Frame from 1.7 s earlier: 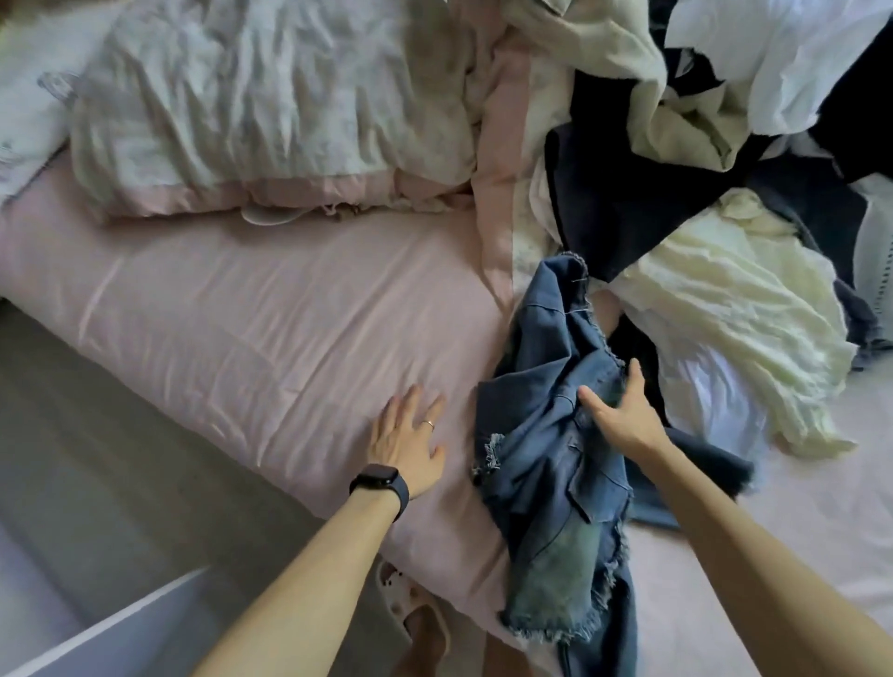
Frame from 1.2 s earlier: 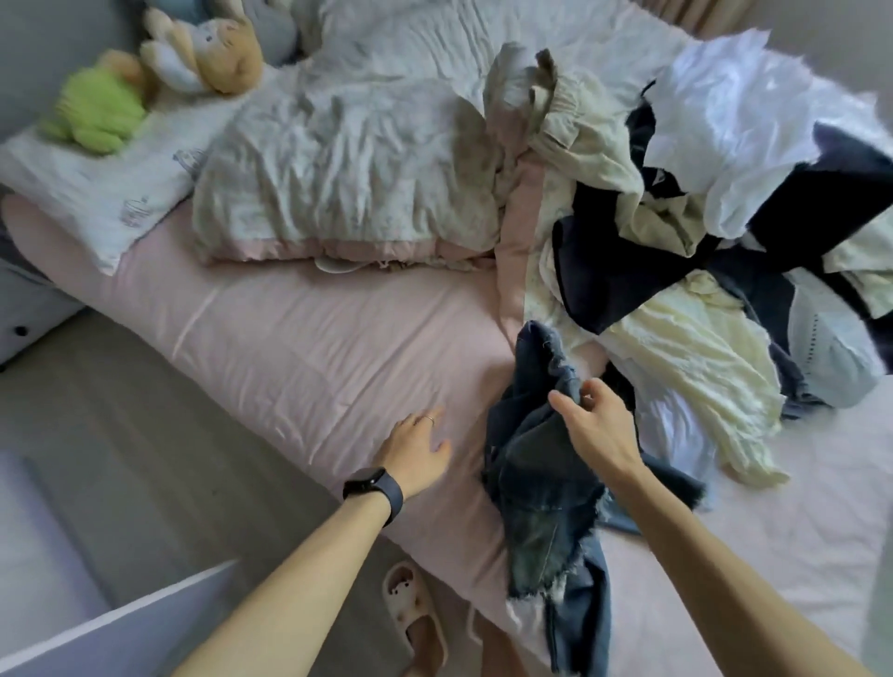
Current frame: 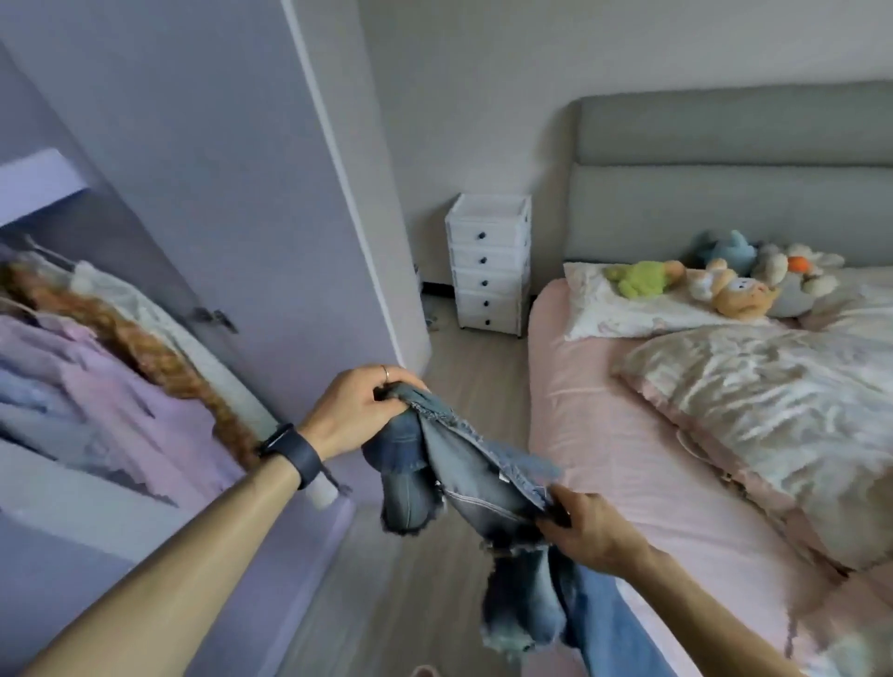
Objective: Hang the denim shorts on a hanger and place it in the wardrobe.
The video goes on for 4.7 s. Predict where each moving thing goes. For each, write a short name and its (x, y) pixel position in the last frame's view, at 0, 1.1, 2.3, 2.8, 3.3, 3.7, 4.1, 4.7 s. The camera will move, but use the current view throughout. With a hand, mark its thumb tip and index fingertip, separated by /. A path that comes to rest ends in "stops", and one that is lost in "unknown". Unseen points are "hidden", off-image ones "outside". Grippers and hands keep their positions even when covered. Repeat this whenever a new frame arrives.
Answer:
frayed blue denim garment: (502, 510) (54, 580) (69, 611) outside outside outside outside outside
left hand: (397, 407)/(427, 396) outside outside outside outside outside outside outside
right hand: (541, 517)/(558, 517) (140, 396)/(166, 417) outside outside outside outside outside outside/(46, 504)

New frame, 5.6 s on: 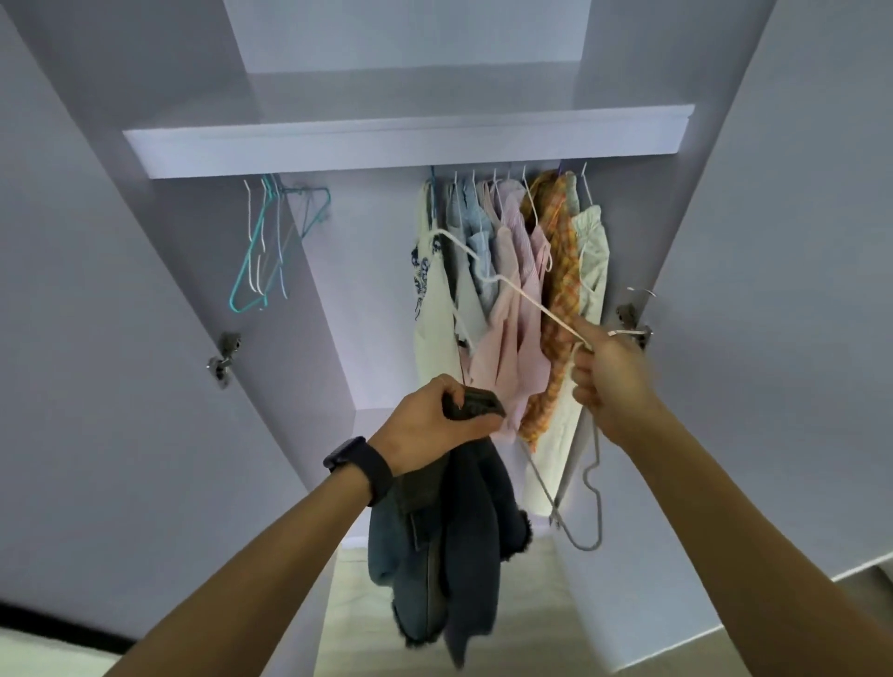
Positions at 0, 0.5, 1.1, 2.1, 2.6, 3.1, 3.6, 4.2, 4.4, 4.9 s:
frayed blue denim garment: (449, 528) (413, 511) (472, 475) (451, 496) (450, 479) (461, 471) (430, 480) (434, 464) (429, 454) (445, 448)
white wire hanger: (537, 370) (510, 452) (487, 398) (506, 400) (507, 408) (523, 411) (550, 415) (506, 439) (497, 430) (525, 348)
left hand: (494, 415)/(463, 411) (462, 424)/(440, 400) (386, 401)/(397, 400) (400, 413)/(402, 411) (392, 383)/(398, 388) (399, 376)/(400, 375) (404, 351)/(405, 357) (454, 373)/(464, 366) (469, 415)/(469, 408) (489, 304)/(479, 301)
right hand: (575, 318)/(567, 340) (468, 419)/(468, 418) (480, 370)/(510, 397) (496, 392)/(513, 410) (507, 403)/(514, 419) (510, 403)/(516, 420) (555, 375)/(550, 410) (495, 389)/(493, 423) (491, 382)/(493, 417) (532, 308)/(547, 303)

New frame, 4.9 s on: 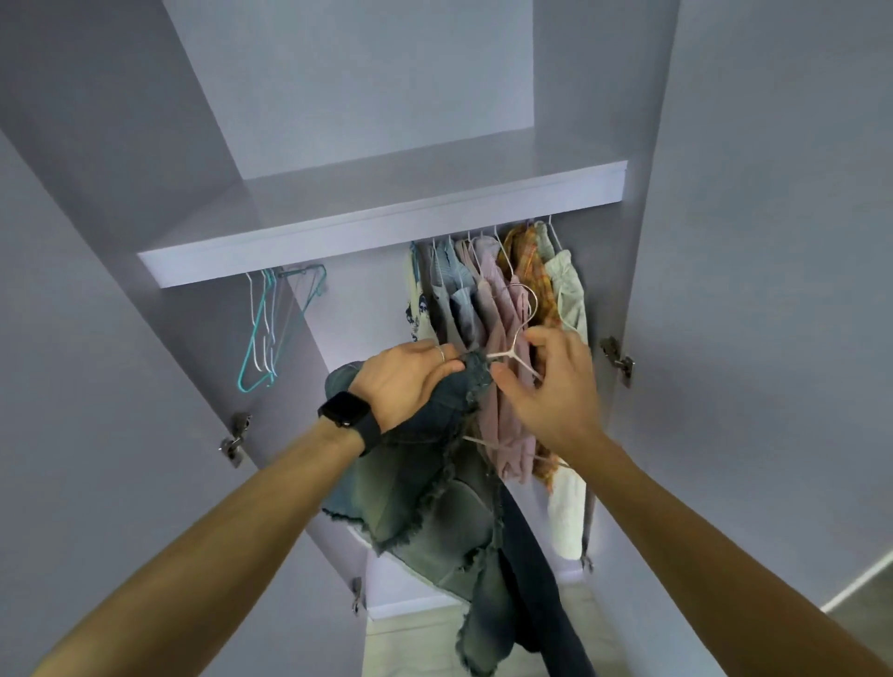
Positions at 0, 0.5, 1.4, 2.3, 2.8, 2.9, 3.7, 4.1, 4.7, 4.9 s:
frayed blue denim garment: (440, 503) (422, 488) (386, 502) (430, 466) (407, 455) (402, 448) (435, 474) (447, 462) (456, 479) (451, 471)
white wire hanger: (502, 398) (489, 356) (355, 367) (437, 383) (422, 380) (420, 377) (449, 389) (457, 390) (469, 405) (458, 409)
left hand: (462, 364)/(458, 359) (425, 349)/(444, 315) (296, 371)/(306, 336) (382, 385)/(402, 349) (344, 404)/(368, 357) (345, 395)/(365, 350) (372, 370)/(368, 352) (372, 398)/(375, 398) (379, 413)/(382, 400) (377, 419)/(382, 417)
right hand: (503, 361)/(517, 354) (493, 433)/(503, 443) (505, 419)/(509, 420) (495, 317)/(492, 307) (477, 366)/(480, 327) (464, 356)/(465, 354) (487, 369)/(484, 380) (492, 377)/(493, 380) (486, 386)/(496, 393) (480, 385)/(483, 383)

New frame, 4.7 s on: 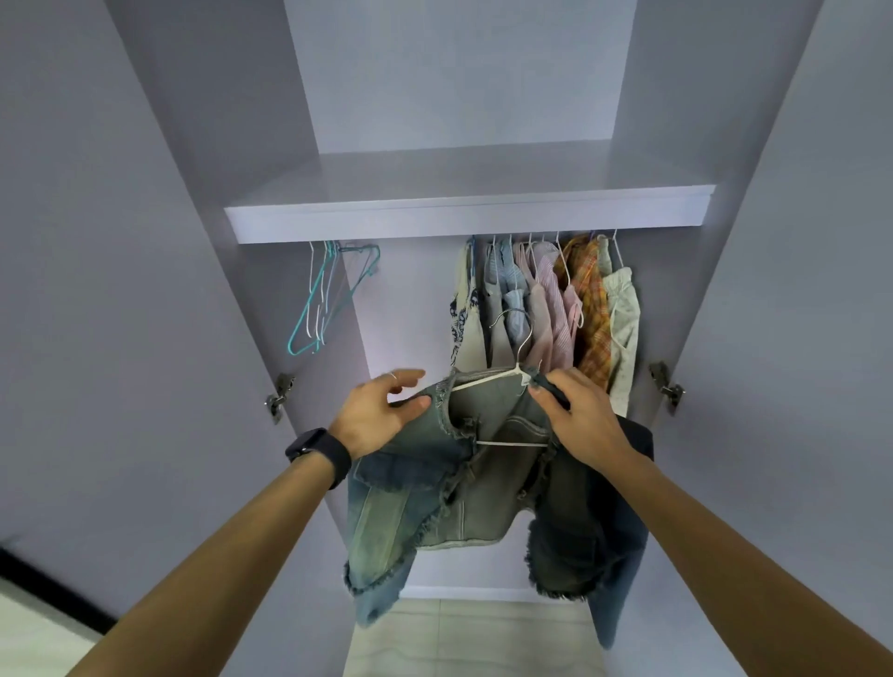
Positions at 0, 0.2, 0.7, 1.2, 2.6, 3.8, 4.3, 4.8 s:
frayed blue denim garment: (491, 475) (486, 466) (476, 472) (470, 470) (446, 474) (454, 487) (434, 475) (449, 515)
white wire hanger: (513, 405) (502, 406) (485, 397) (467, 399) (473, 397) (464, 405) (423, 407) (437, 440)
left hand: (426, 397)/(430, 385) (422, 403)/(426, 402) (454, 394)/(453, 380) (430, 380)/(423, 379) (375, 397)/(357, 365) (474, 327)/(460, 331) (446, 336)/(441, 339) (452, 359)/(444, 369)
right hand: (533, 389)/(542, 398) (528, 387)/(529, 386) (514, 379)/(514, 374) (501, 390)/(499, 370) (507, 384)/(507, 378) (527, 389)/(526, 387) (560, 426)/(551, 424) (538, 401)/(532, 407)

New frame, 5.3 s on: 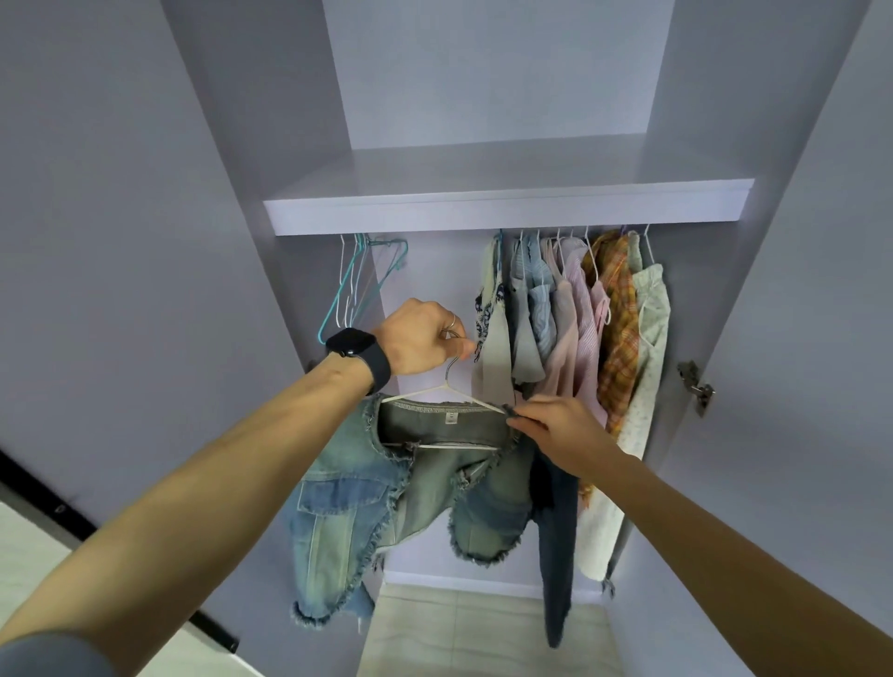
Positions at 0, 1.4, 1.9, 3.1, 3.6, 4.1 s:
frayed blue denim garment: (440, 489) (457, 421) (452, 381) (461, 349) (461, 380) (461, 380)
white wire hanger: (446, 416) (439, 349) (438, 313) (463, 264) (459, 253) (459, 253)
left hand: (471, 341)/(463, 348) (393, 265)/(396, 210) (403, 239)/(399, 201) (404, 245)/(402, 207) (430, 275)/(432, 219) (715, 579)/(797, 550)
right hand: (513, 418)/(510, 418) (463, 352)/(461, 360) (451, 313)/(449, 320) (459, 271)/(471, 262) (492, 258)/(499, 252) outside/(858, 676)

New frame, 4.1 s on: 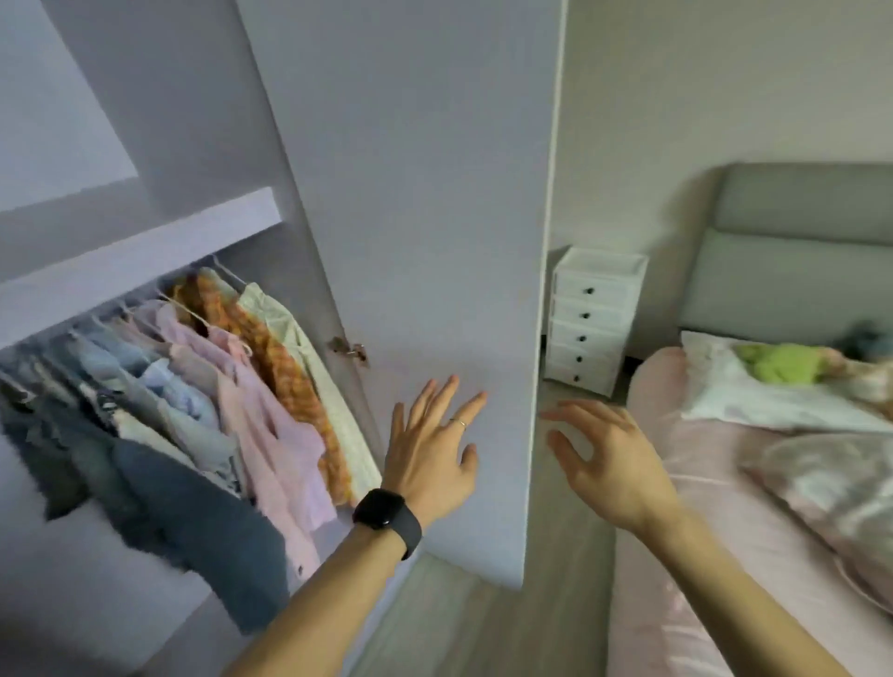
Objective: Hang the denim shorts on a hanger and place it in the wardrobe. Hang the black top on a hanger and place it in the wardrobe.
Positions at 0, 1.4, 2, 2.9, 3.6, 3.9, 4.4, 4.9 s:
black top: hidden outside outside outside outside (740, 513) (462, 465) (366, 444)
left hand: (470, 443)/(481, 388) outside outside outside outside (649, 428)/(646, 428) (441, 382)/(446, 354) (337, 388)/(330, 380)
right hand: (551, 438)/(539, 418) outside outside outside outside (814, 424)/(810, 455) (520, 407)/(527, 404) (375, 400)/(380, 404)

